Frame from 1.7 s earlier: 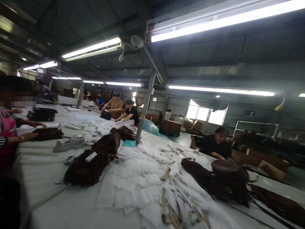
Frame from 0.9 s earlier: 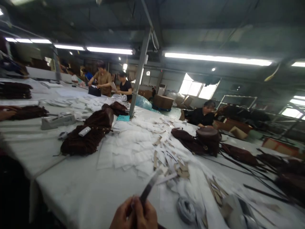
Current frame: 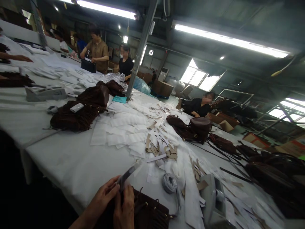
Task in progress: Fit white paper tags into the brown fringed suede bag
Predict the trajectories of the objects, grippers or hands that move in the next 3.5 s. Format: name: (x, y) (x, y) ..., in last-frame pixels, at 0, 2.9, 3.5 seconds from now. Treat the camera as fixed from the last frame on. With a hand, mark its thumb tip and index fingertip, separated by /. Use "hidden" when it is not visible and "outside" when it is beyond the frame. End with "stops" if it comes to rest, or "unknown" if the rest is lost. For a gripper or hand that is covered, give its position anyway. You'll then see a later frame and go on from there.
strap wrapped in white tissue: (127, 176) (158, 201) (150, 189)
left hand: (117, 185)/(122, 176) (156, 210)/(149, 212) (143, 190)/(135, 193)
right hand: (117, 195)/(123, 184) (167, 202)/(161, 188) (157, 188)/(155, 184)

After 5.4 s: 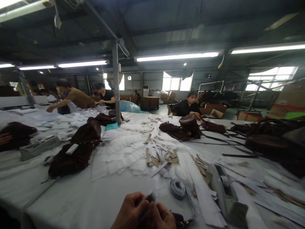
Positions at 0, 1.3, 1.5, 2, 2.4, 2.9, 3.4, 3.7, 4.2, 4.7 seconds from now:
strap wrapped in white tissue: (150, 199) (149, 211) (149, 210) (150, 212) (150, 211) (150, 208) (147, 198) (142, 192) (139, 192) (139, 190)
white and tan paper strip: hidden hidden hidden hidden hidden hidden hidden (158, 164) (173, 205) (154, 206)
tan cardboard strip: hidden hidden hidden hidden hidden hidden hidden (157, 168) (156, 191) (156, 191)
left hand: (149, 198)/(148, 205) (148, 206)/(149, 208) (147, 208)/(150, 212) (149, 212)/(152, 211) (151, 207)/(154, 213) (152, 204)/(156, 209) (147, 197)/(150, 204) (141, 191)/(144, 196) (137, 190)/(141, 195) (136, 188)/(141, 196)
right hand: (152, 201)/(146, 205) (155, 203)/(151, 216) (155, 204)/(152, 219) (156, 207)/(153, 220) (156, 204)/(153, 218) (156, 201)/(156, 217) (164, 172)/(164, 178) (162, 168)/(162, 178) (179, 209)/(170, 198) (163, 208)/(162, 204)

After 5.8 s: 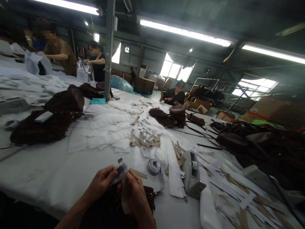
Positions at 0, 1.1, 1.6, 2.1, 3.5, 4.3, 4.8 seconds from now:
strap wrapped in white tissue: (121, 172) (122, 175) (122, 176) (120, 179) (124, 181) (125, 184) (125, 187)
white and tan paper strip: (124, 188) (122, 173) (126, 183) (125, 188) (126, 171) (126, 180) (126, 183)
left hand: (120, 172)/(119, 177) (122, 174)/(124, 179) (120, 174)/(121, 180) (122, 179)/(120, 185) (123, 180)/(119, 189) (124, 185)/(118, 193) (124, 185)/(116, 193)
right hand: (127, 171)/(122, 172) (127, 175)/(125, 178) (135, 181)/(133, 175) (123, 167)/(123, 169) (123, 179)/(125, 173) (133, 178)/(129, 181) (126, 165)/(126, 170)

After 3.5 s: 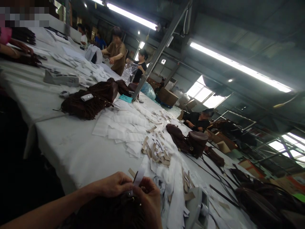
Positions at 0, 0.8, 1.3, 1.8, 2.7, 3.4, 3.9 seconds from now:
strap wrapped in white tissue: (133, 188) (133, 192) (132, 195) (133, 187) (128, 185) (126, 172) (128, 168)
white and tan paper strip: (138, 179) (135, 188) (134, 191) (134, 181) (129, 184) hidden hidden
left hand: (134, 187)/(127, 194) (132, 192)/(124, 197) (132, 192)/(122, 196) (130, 188)/(125, 193) (125, 187)/(121, 191) (130, 170)/(125, 177) (128, 164)/(125, 172)
right hand: (134, 186)/(136, 180) (143, 190)/(138, 192) (142, 173)/(140, 178) unknown

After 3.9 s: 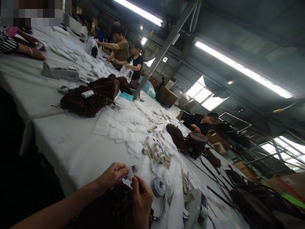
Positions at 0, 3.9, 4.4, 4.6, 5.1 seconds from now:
strap wrapped in white tissue: (131, 171) hidden (136, 181) (134, 179) (133, 178)
right hand: (135, 178)/(132, 177) outside (134, 186)/(129, 192) (133, 183)/(128, 190) (133, 184)/(127, 190)

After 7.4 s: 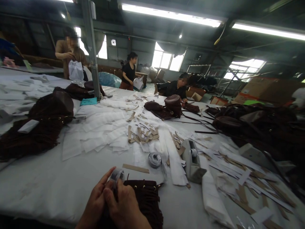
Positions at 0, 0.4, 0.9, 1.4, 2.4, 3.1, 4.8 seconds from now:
brown fringed suede bag: (132, 205) (132, 205) (132, 205) (122, 213) (124, 220) outside hidden
strap wrapped in white tissue: (117, 177) (110, 171) (112, 182) (102, 164) stops
left hand: (112, 179)/(114, 166) (111, 174)/(113, 173) (118, 176)/(121, 179) (95, 167)/(91, 163) (128, 198)/(131, 201) (131, 197)/(133, 206) (119, 166)/(119, 171)
right hand: (108, 189)/(112, 184) (125, 185)/(127, 169) (119, 180)/(115, 168) (145, 208)/(140, 203) (127, 212)/(128, 220) (125, 183)/(133, 195) unknown

